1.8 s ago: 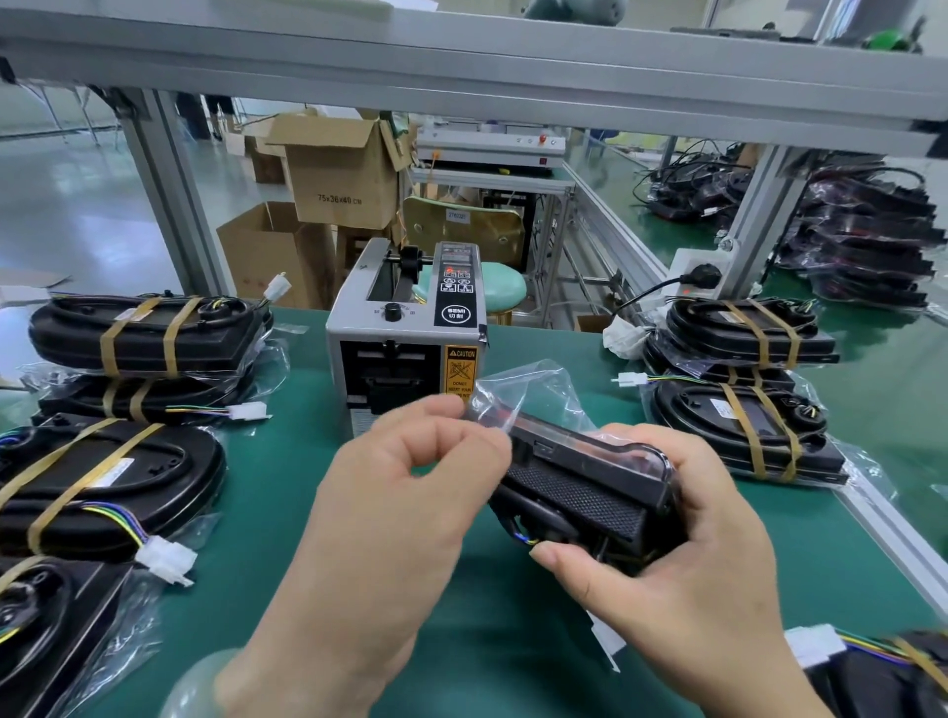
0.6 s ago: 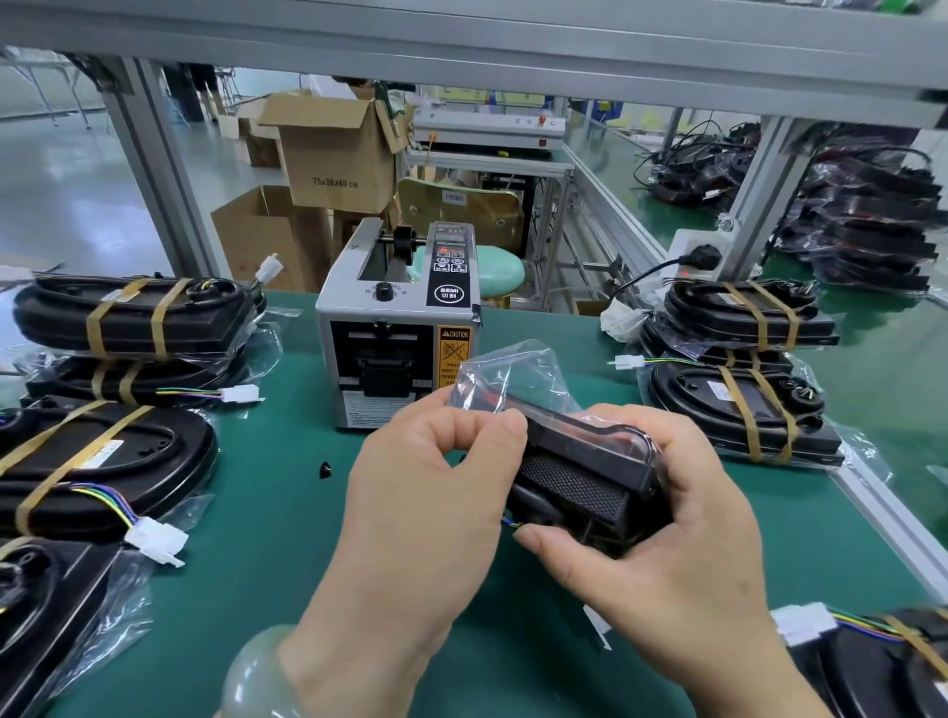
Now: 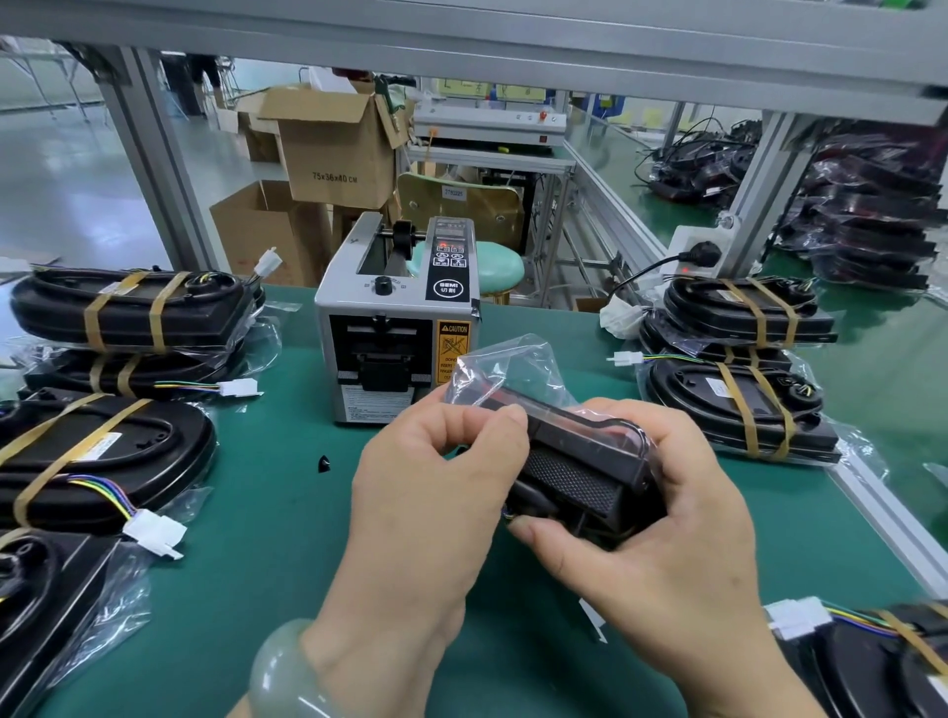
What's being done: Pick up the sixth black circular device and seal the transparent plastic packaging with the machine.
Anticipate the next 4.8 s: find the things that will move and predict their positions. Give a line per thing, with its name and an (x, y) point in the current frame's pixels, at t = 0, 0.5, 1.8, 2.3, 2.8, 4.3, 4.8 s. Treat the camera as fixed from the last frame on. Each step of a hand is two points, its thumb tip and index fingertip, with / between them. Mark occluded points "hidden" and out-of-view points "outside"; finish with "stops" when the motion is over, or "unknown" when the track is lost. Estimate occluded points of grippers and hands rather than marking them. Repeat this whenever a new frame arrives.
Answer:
black oval lamp with red lens, clear plastic wrap and rubber bands: (564, 462) (562, 461) (545, 458) (542, 459) (540, 459) (537, 468) (533, 468)
left hand: (520, 416)/(524, 428) (560, 425)/(529, 392) (374, 357)/(385, 356) (380, 352)/(382, 350) (374, 343)/(371, 343) (452, 408)/(464, 422) (452, 406)/(459, 422)
right hand: (520, 526)/(577, 404) (525, 535)/(577, 412) (550, 530)/(563, 456) (544, 530)/(558, 463) stops

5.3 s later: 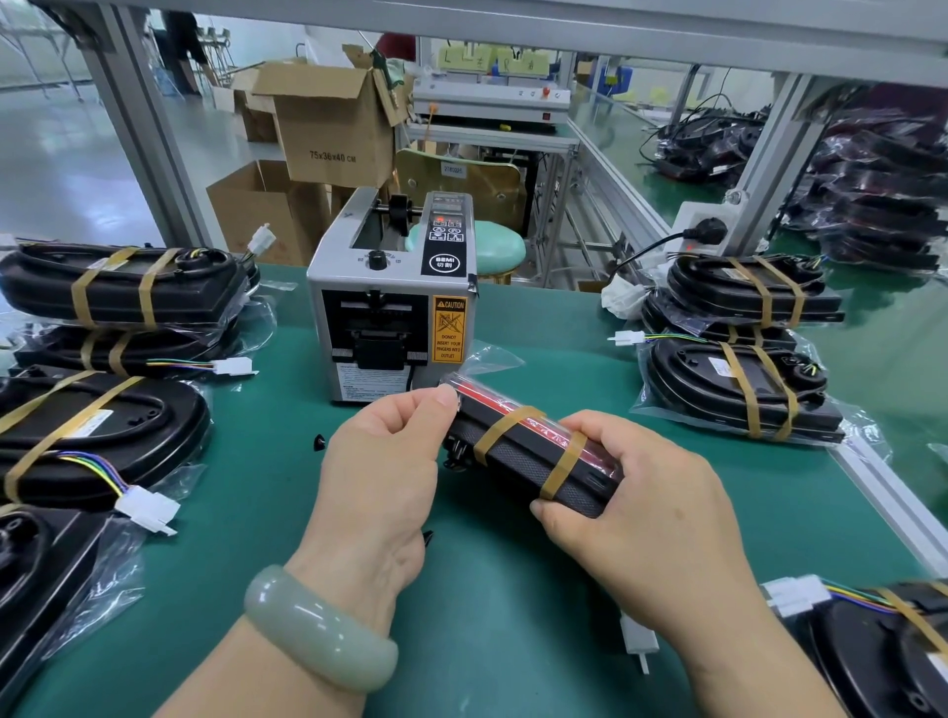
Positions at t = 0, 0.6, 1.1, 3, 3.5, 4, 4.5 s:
black oval lamp with red lens, clear plastic wrap and rubber bands: (529, 446) (526, 445) (536, 439) (557, 421) (551, 422) (541, 421) (542, 425)
left hand: (446, 385)/(455, 398) (452, 382)/(435, 383) (457, 365)/(482, 357) (369, 320)/(371, 323) (529, 388)/(560, 378) (527, 407)/(567, 421) (538, 410)/(578, 432)
right hand: (533, 514)/(545, 446) (532, 514)/(547, 451) (537, 511)/(551, 424) (566, 497)/(595, 423) (541, 493)/(580, 421) (521, 494)/(559, 435) (515, 487)/(559, 436)

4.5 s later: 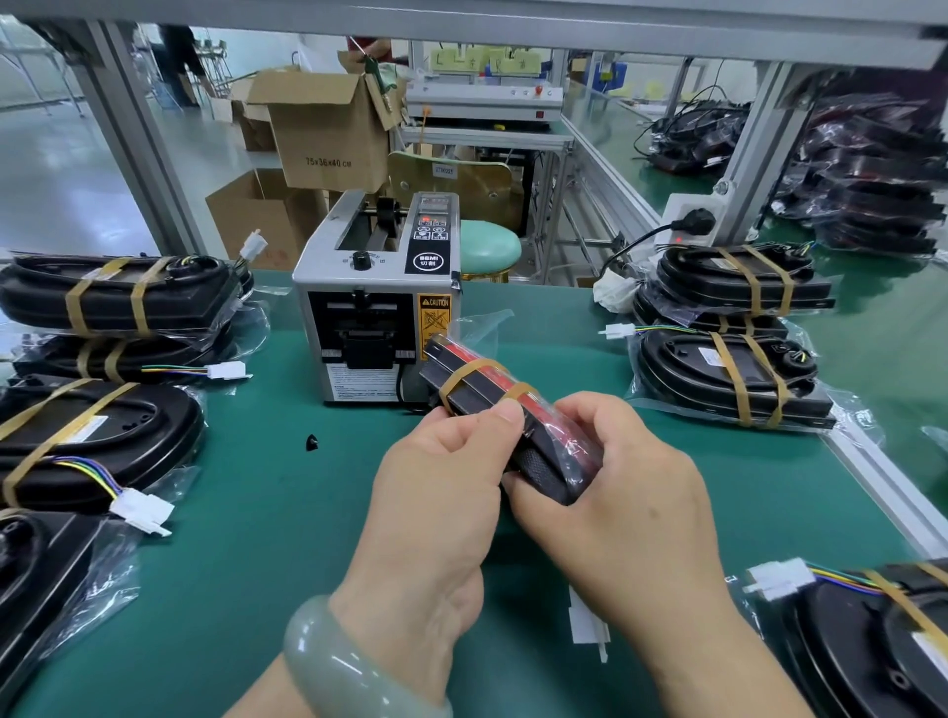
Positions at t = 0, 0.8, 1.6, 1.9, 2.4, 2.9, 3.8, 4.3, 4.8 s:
black oval lamp with red lens, clear plastic wrap and rubber bands: (521, 416) (518, 417) (517, 416) (533, 426) (534, 409) (490, 426) (546, 409) stops
left hand: (518, 401)/(554, 422) (514, 400)/(556, 426) (522, 393)/(472, 367) (532, 484)/(521, 337) (488, 445)/(473, 379) (504, 312)/(498, 365) (355, 340)/(365, 331) (363, 330)/(364, 325) (356, 334)/(355, 332)
right hand: (496, 478)/(539, 427) (492, 469)/(534, 426) (497, 470)/(537, 427) (515, 486)/(549, 416) (592, 522)/(591, 372) (505, 479)/(625, 287) (526, 446)/(565, 364) (526, 445)/(559, 367) (524, 445)/(555, 371)

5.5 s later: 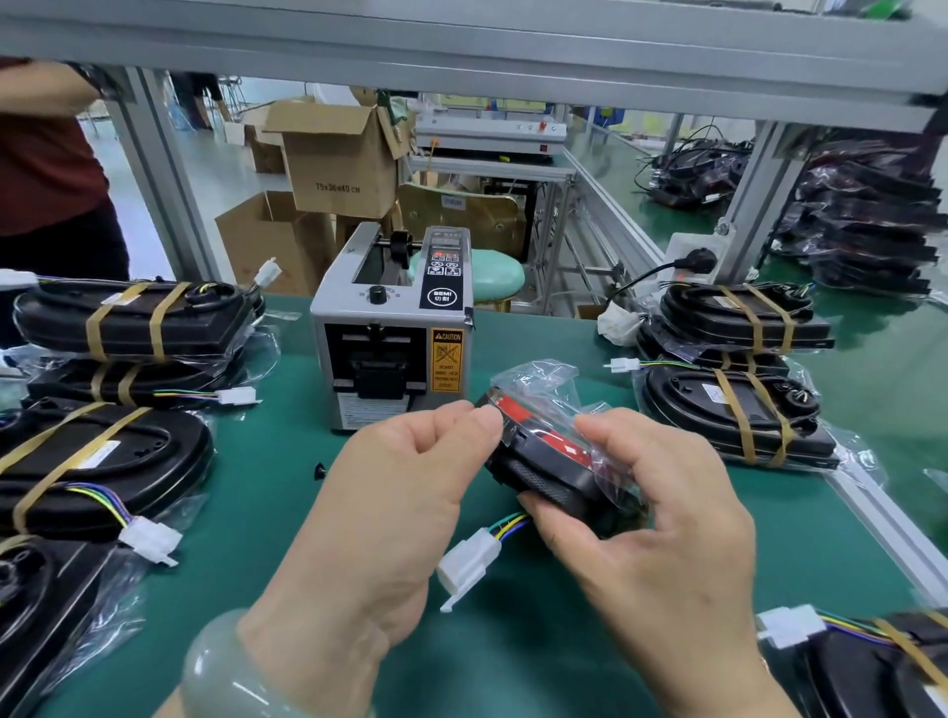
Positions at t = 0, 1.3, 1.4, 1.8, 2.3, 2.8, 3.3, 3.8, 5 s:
black oval lamp with red lens, clear plastic wrap and rubber bands: (558, 452) (555, 460) (556, 460) (552, 462) (553, 461) (547, 459) (526, 466) (527, 503) (516, 511)
left hand: (507, 413)/(528, 404) (501, 415)/(505, 438) (500, 411)/(504, 437) (493, 413)/(499, 445) (513, 407)/(494, 386) (537, 426)/(504, 375) (523, 489)/(519, 422) (521, 481)/(536, 448) (377, 367)/(377, 367)
right hand: (531, 484)/(569, 411) (530, 488)/(558, 418) (527, 489)/(557, 417) (526, 493)/(558, 420) (524, 490)/(559, 420) (523, 492)/(552, 414) (503, 538)/(572, 362) (540, 562)/(534, 443) (535, 623)/(515, 487)

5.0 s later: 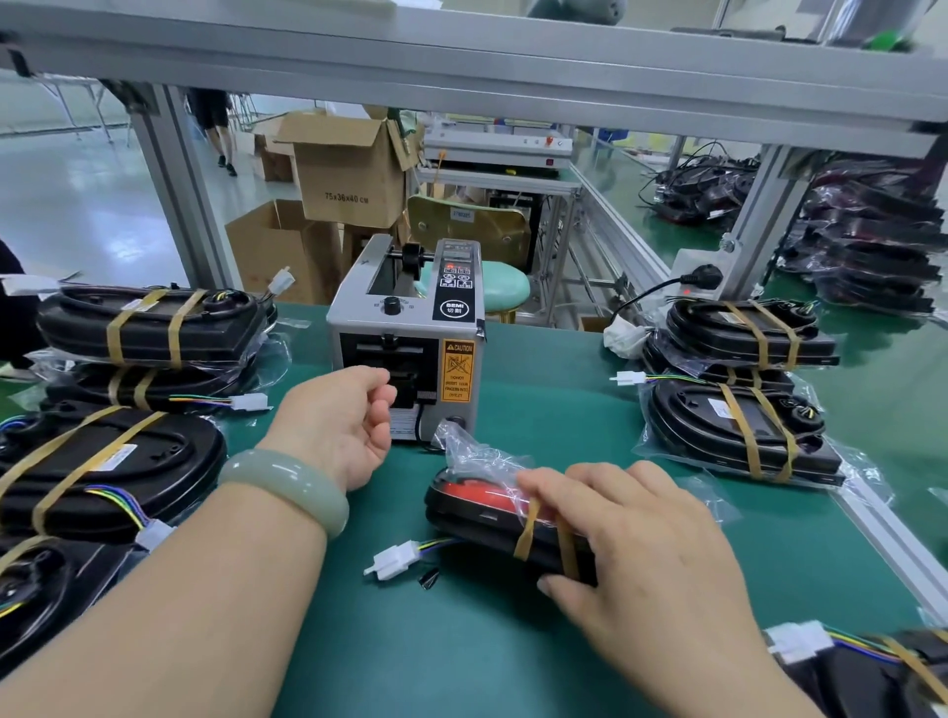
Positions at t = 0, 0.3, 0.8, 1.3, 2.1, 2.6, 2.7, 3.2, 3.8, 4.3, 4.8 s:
black oval lamp with red lens, clear plastic wrap and rubber bands: (526, 521) (526, 522) (527, 523) (536, 515) (532, 515) (531, 515) (530, 515) (531, 516) (533, 512) (551, 504) (552, 508)
left hand: (389, 376)/(389, 377) (388, 362)/(387, 365) (382, 370)/(384, 372) (483, 483)/(502, 491) (491, 487)/(517, 507) (489, 489)/(513, 514) (490, 492)/(512, 513) (510, 485)/(455, 470) (457, 470)/(472, 438) (503, 516)/(520, 442) (466, 490)/(502, 423)
right hand: (544, 633)/(525, 497) (542, 635)/(523, 498) (544, 633)/(522, 496) (542, 615)/(538, 486) (542, 606)/(540, 485) (540, 606)/(539, 485) (540, 608)/(539, 486) (544, 610)/(540, 491) (543, 603)/(535, 490) (548, 573)/(561, 466) (589, 547)/(575, 447)

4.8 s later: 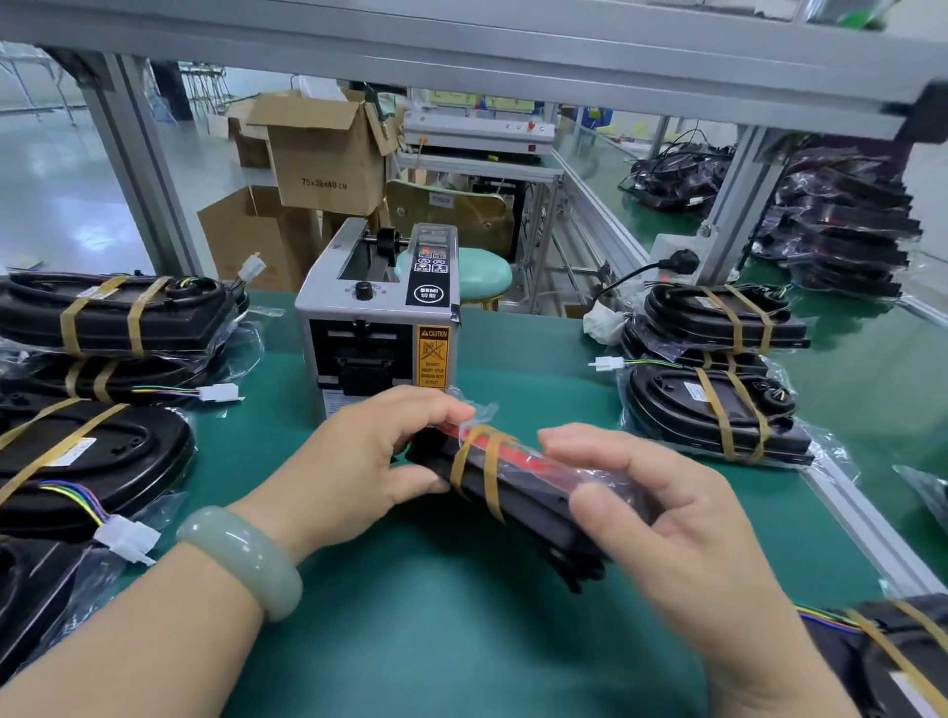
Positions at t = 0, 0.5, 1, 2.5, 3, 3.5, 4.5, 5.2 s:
black oval lamp with red lens, clear plastic wrap and rubber bands: (526, 493) (542, 456) (540, 458) (551, 492) (562, 497) stops
left hand: (441, 478)/(477, 409) (365, 359)/(370, 356) (354, 353)/(362, 354) (562, 426)/(579, 423) (567, 463)/(567, 488) (578, 490)/(567, 511) (568, 494)/(537, 450) (563, 459)/(541, 458)
right hand: (559, 531)/(546, 431) (535, 535)/(564, 405) (529, 530)/(561, 407) (604, 431)/(562, 434) (628, 418)/(557, 421) (629, 426)/(559, 428) (630, 426)/(555, 443) (647, 424)/(564, 440)

